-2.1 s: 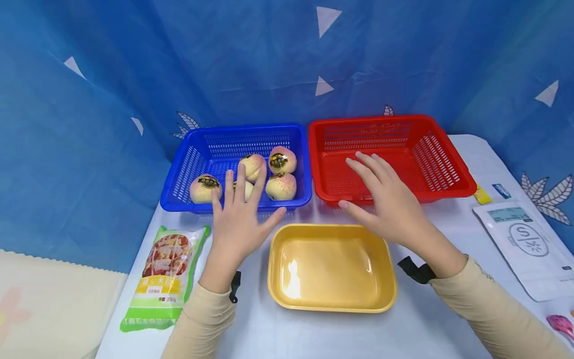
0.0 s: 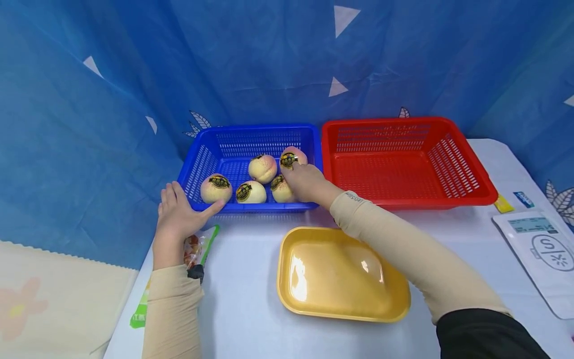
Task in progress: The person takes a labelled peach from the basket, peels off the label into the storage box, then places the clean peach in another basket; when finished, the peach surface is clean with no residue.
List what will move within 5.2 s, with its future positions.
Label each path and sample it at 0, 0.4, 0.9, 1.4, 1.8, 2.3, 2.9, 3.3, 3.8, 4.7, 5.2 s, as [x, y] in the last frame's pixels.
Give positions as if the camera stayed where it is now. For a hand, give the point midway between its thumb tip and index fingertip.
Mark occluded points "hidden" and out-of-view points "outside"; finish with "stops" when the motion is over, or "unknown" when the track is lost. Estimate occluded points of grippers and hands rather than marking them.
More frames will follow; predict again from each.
yellow-pink peach: [283, 188] [284, 189] [284, 176] [285, 171] [301, 171] [317, 174] [331, 181] [336, 185] [343, 187] [352, 191] [357, 192]
black and gold sticker label: [276, 182] [277, 184] [278, 168] [280, 166] [295, 166] [314, 169] [327, 176] [333, 182] [338, 186] [346, 191] [349, 192]
right hand: [283, 179] [284, 183] [280, 176] [280, 172] [295, 172] [312, 173] [326, 181] [330, 185] [335, 186] [343, 189] [348, 190]

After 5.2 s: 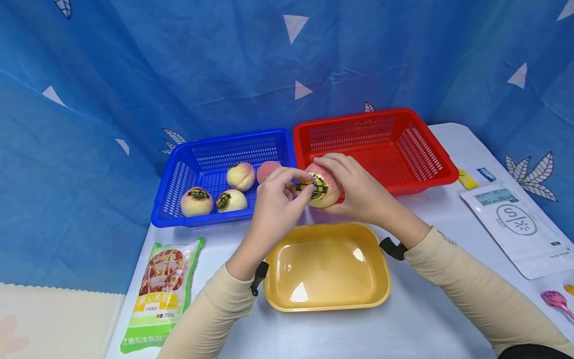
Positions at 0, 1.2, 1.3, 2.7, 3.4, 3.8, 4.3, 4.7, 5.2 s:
yellow-pink peach: [323, 186] [349, 186] [354, 187] [370, 193] [374, 191] [381, 186] [390, 168] [390, 155] [386, 151]
black and gold sticker label: [315, 186] [327, 216] [326, 225] [340, 270] stops
left hand: [313, 184] [327, 219] [326, 228] [341, 275] [345, 272] [321, 217] [311, 189] [312, 190] unknown
right hand: [317, 186] [347, 187] [352, 187] [369, 194] [374, 193] [379, 186] [389, 166] [388, 152] [385, 149]

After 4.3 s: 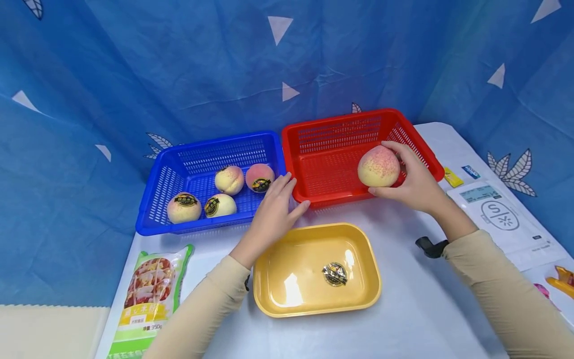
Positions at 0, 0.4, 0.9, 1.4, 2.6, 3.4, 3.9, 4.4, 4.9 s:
yellow-pink peach: [378, 169] [378, 155] [374, 152] [376, 153] [375, 149] [380, 151] stops
black and gold sticker label: [261, 185] [261, 185] [261, 185] [261, 185] [261, 185] [261, 185] [259, 184] [257, 183] [250, 179]
right hand: [377, 166] [376, 152] [373, 150] [376, 151] [362, 141] [295, 160] [254, 180] [254, 177] [247, 173]

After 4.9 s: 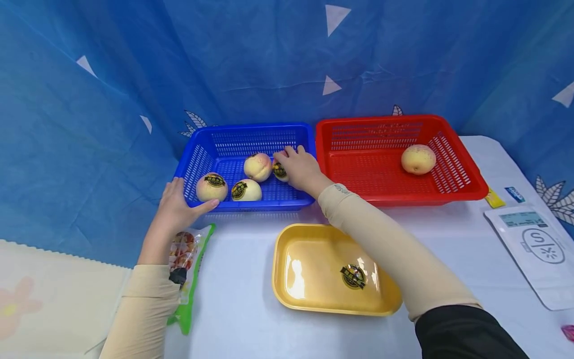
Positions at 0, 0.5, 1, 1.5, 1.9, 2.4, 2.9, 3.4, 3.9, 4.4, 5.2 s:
pink peach: [283, 169] [281, 175] [281, 178] [276, 167] [283, 168] [290, 174] [298, 175] [301, 177] [304, 177] [311, 174] [348, 169]
black and gold sticker label: [279, 171] [275, 174] [276, 176] [270, 166] [278, 168] [285, 175] [293, 176] [298, 179] [301, 180] [307, 179] [339, 255]
right hand: [276, 164] [274, 172] [274, 174] [269, 167] [275, 168] [283, 172] [291, 175] [296, 176] [299, 176] [307, 174] [344, 169]

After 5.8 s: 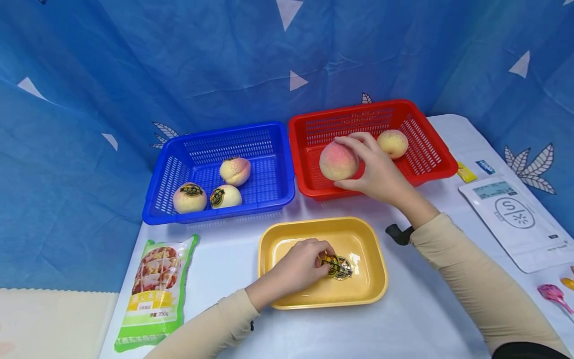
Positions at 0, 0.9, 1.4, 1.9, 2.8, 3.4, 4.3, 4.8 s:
pink peach: [339, 162] [366, 155] [365, 153] [358, 152] [361, 155] [365, 161] stops
left hand: [332, 265] [318, 213] [307, 184] unknown
right hand: [336, 160] [365, 153] [363, 151] [357, 150] [358, 146] [304, 148] [227, 188] [221, 195]

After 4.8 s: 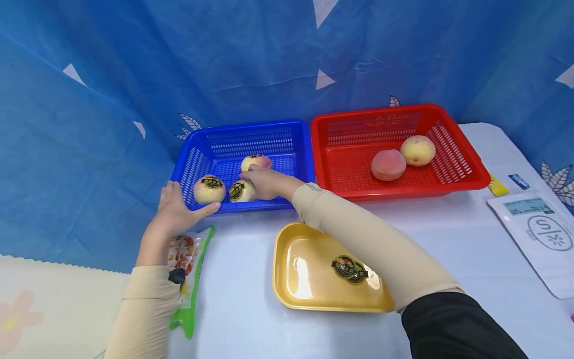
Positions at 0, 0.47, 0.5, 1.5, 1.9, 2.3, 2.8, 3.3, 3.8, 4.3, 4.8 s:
pale yellow peach with pink blush: [243, 191] [247, 191] [248, 191] [277, 171] [297, 168] [305, 170] [310, 174] [314, 177] [316, 178] [316, 178] [323, 177]
black and gold sticker label: [237, 190] [243, 188] [244, 188] [275, 168] [295, 167] [303, 170] [306, 177] [309, 180] [310, 182] [311, 184] [316, 193]
right hand: [240, 190] [245, 193] [245, 194] [275, 171] [295, 168] [305, 171] [309, 175] [310, 178] [312, 179] [312, 179] [321, 180]

